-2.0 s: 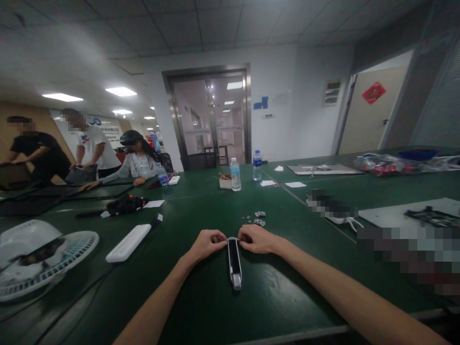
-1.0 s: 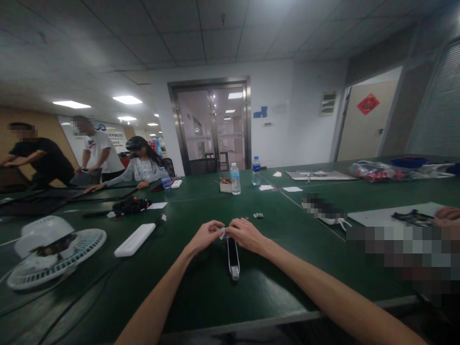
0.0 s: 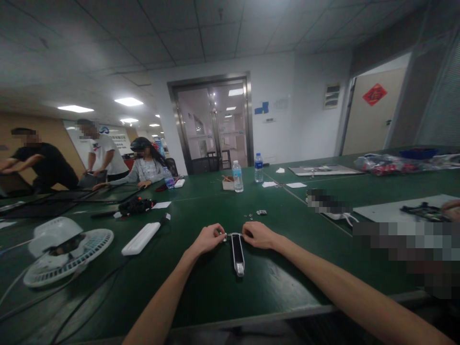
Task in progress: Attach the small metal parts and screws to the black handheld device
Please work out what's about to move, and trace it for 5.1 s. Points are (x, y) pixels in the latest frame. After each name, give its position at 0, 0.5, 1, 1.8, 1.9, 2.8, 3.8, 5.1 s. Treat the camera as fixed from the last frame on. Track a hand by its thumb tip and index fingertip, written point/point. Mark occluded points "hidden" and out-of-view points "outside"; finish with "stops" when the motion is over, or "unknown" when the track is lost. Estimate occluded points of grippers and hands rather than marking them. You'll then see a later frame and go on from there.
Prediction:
small metal hinge plate: (262, 212) (262, 212) (259, 214) hidden hidden (241, 237) stops
right hand: (245, 236)/(245, 238) (244, 237)/(245, 239) (261, 216)/(259, 211) (244, 236)/(245, 238) (244, 235)/(247, 237) (240, 235)/(245, 238) (242, 233)/(243, 236) (255, 220)/(255, 215)

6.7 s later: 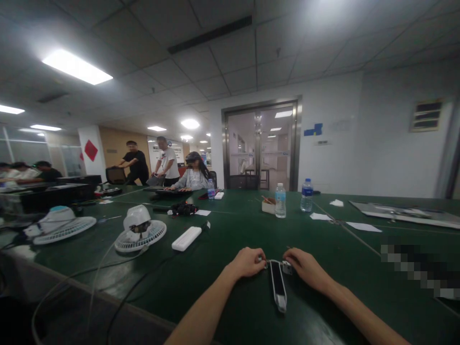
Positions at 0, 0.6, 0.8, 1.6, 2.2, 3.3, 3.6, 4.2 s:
left hand: (266, 264)/(265, 261) (267, 264)/(266, 262) (267, 264)/(267, 262) (267, 261)/(267, 260) (267, 261)/(266, 261) (267, 262)/(266, 261) (266, 254)/(264, 253) (277, 260)/(274, 258)
right hand: (288, 257)/(284, 261) (288, 264)/(282, 265) (287, 264)/(283, 266) (290, 262)/(287, 265) (286, 265)/(285, 264) (290, 246)/(289, 248) (289, 248)/(287, 251) (279, 257)/(275, 258)

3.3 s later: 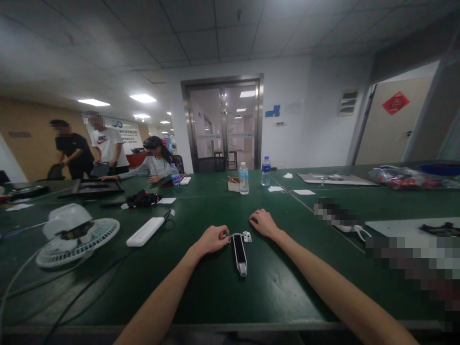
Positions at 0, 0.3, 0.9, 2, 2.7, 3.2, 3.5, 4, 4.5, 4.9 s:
right hand: (250, 220)/(249, 222) (248, 222)/(247, 225) (239, 232)/(236, 234) (245, 235)/(246, 237) (245, 236)/(244, 237) (245, 236)/(245, 237) (245, 236)/(245, 237) (258, 225)/(256, 218) (253, 222)/(253, 223) (251, 225)/(249, 226)

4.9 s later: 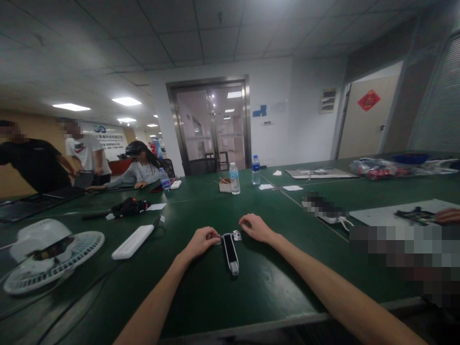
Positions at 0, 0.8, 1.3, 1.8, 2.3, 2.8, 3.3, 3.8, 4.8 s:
right hand: (243, 225)/(240, 226) (237, 233)/(237, 235) stops

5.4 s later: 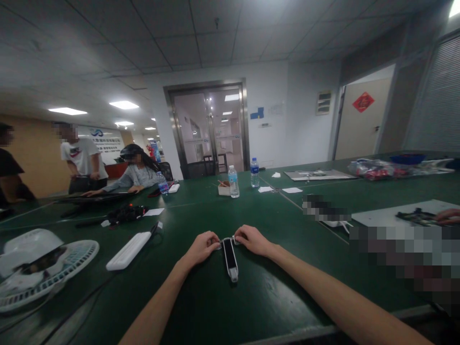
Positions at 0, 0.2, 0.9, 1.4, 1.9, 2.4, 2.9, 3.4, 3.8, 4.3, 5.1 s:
right hand: (237, 238)/(237, 239) (236, 236)/(238, 238) (236, 237)/(238, 239) (237, 240)/(237, 238) (238, 237)/(237, 238) (237, 240)/(236, 238) (236, 237)/(236, 236) (238, 238)/(237, 237) (237, 238)/(237, 238) (236, 240)/(235, 238) (252, 229)/(248, 227)

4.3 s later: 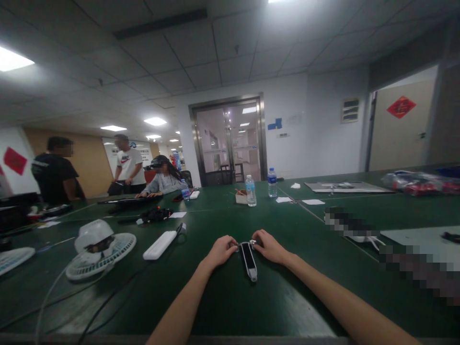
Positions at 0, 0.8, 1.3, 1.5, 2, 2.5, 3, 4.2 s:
left hand: (237, 247)/(238, 246) (238, 246)/(237, 245) (239, 247)/(241, 244) (239, 239)/(241, 238) (246, 243)/(245, 239) (239, 244)/(239, 244) (242, 246)/(242, 244) (241, 248)/(242, 247)
right hand: (254, 244)/(253, 243) (269, 237)/(265, 234) (260, 234)/(259, 234) (253, 238)/(250, 236) (245, 244)/(240, 239) (258, 239)/(257, 240) (258, 246)/(257, 246) (258, 246)/(257, 245)

